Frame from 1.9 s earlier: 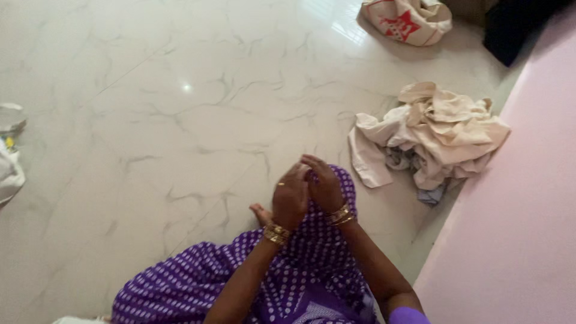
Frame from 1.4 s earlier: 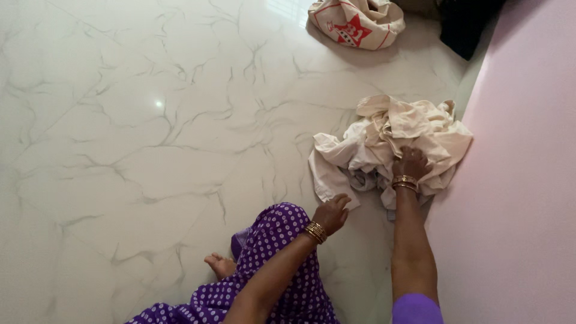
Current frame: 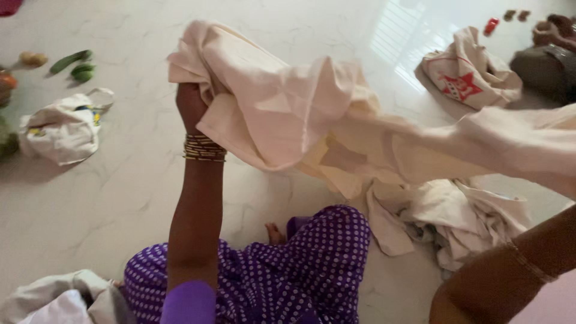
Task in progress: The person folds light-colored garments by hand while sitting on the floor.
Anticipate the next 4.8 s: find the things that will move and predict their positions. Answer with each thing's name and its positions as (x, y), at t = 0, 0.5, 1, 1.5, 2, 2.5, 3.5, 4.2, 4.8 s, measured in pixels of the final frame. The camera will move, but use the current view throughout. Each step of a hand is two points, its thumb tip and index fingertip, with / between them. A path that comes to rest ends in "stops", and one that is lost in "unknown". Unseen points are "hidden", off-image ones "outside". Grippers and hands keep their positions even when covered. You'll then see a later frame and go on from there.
cream button-up shirt: (320, 121) (248, 172) (222, 165) (211, 182) (155, 110) (184, 162) (186, 160) (202, 160) (196, 166)
left hand: (197, 54)/(194, 48) (259, 197)/(257, 190) (253, 205)/(234, 191) (288, 229)/(286, 220) (244, 228)/(247, 227) (217, 225)/(218, 226) (222, 259)/(222, 261) outside (240, 217)/(236, 214)

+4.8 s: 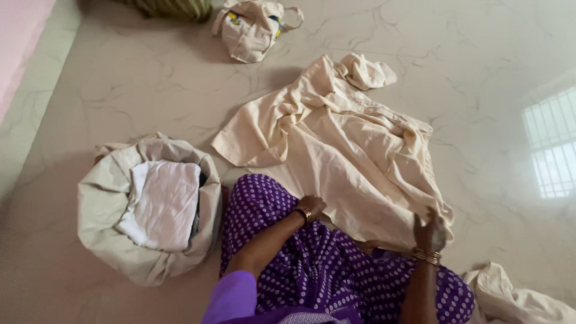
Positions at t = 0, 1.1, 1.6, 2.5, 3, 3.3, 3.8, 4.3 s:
cream button-up shirt: (337, 153) (356, 154) (350, 160) stops
left hand: (322, 213)/(319, 209) (307, 180)/(305, 180) (301, 180)/(302, 179) (330, 234)/(329, 228) (332, 242)/(332, 236) (323, 229)/(326, 227) (338, 254)/(338, 250) (330, 230)/(330, 229)
right hand: (411, 214)/(426, 205) (439, 229)/(437, 227) (423, 227)/(435, 226) (357, 233)/(355, 228) (352, 243)/(356, 228) (354, 241)/(352, 233) (350, 234)/(348, 232) (345, 235)/(344, 230)

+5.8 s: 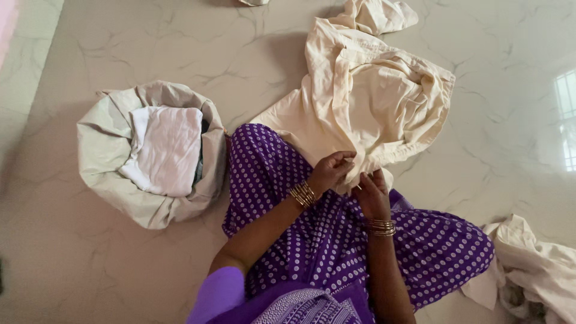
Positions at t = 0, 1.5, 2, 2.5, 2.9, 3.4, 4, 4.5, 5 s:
cream button-up shirt: (362, 101) (357, 113) (355, 120) (357, 123) (355, 119) stops
left hand: (352, 162)/(356, 153) (328, 219)/(329, 210) (331, 231)/(334, 218) (340, 228)/(339, 229) (349, 198)/(347, 197) (348, 197)/(351, 198) (352, 198)/(352, 199) stops
right hand: (366, 175)/(368, 159) (358, 213)/(365, 200) (334, 242)/(336, 234) (359, 208)/(362, 209) (359, 203)/(354, 204) (357, 204)/(355, 202) (365, 200)/(358, 199) (357, 201)/(365, 202) (357, 200)/(365, 201)

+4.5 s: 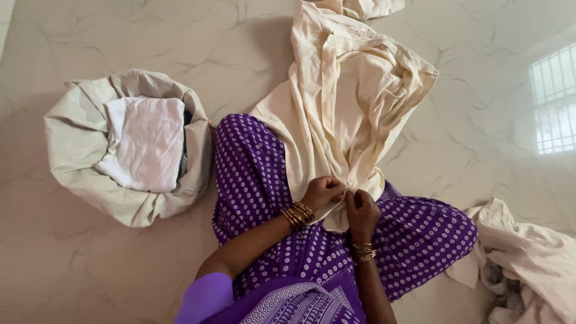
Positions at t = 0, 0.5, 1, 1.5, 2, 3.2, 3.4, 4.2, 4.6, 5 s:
left hand: (345, 187)/(344, 187) (345, 188)/(344, 188) (344, 188)/(343, 188) (344, 189)/(343, 189) (340, 186)/(338, 186) (345, 215)/(343, 206) (347, 207)/(345, 200) (345, 171)/(344, 174) (352, 168)/(348, 167) (356, 170)/(354, 166)
right hand: (348, 192)/(356, 193) (349, 191)/(356, 192) (347, 193)/(352, 190) (346, 192)/(349, 188) (341, 192)/(345, 187) (364, 181)/(360, 180) (358, 178)/(360, 177) (349, 179)/(354, 176) (362, 175)/(367, 175) (359, 173)/(364, 171)

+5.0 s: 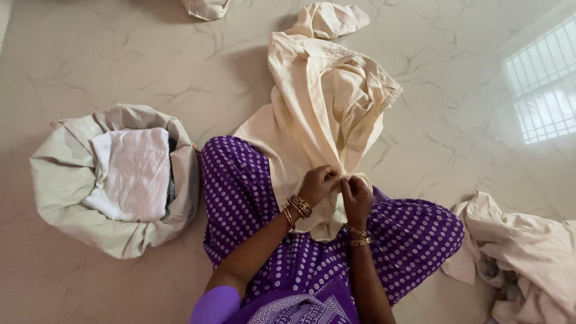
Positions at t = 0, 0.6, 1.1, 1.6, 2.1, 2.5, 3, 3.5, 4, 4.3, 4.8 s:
cream button-up shirt: (324, 122) (324, 121) (324, 121) (320, 115) (319, 120) (321, 131) (324, 136) (324, 133) stops
left hand: (340, 177)/(338, 173) (340, 179)/(337, 175) (339, 181)/(335, 180) (338, 182)/(335, 180) (332, 194)/(328, 194) (339, 220)/(336, 218) (331, 173)/(333, 177) (340, 173)/(339, 175) stops

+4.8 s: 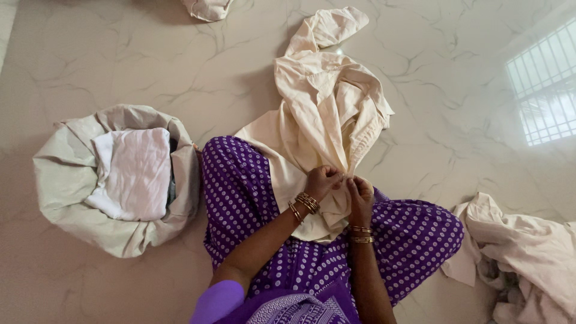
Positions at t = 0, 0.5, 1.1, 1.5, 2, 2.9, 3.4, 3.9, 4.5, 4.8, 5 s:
left hand: (343, 174)/(341, 176) (342, 176)/(341, 178) (336, 175)/(331, 182) (333, 175)/(330, 176) (331, 177)/(326, 173) (334, 204)/(331, 195) (320, 157)/(322, 164) (331, 160)/(331, 166) (341, 162)/(344, 161) (341, 160)/(344, 161) (340, 157)/(339, 159)
right hand: (351, 181)/(348, 177) (350, 181)/(347, 179) (338, 182)/(343, 179) (338, 181)/(342, 178) (337, 185)/(339, 181) (348, 171)/(350, 179) (347, 171)/(346, 172) (350, 171)/(347, 168) (346, 165)/(343, 164) (348, 165)/(346, 164) (357, 166)/(359, 166)

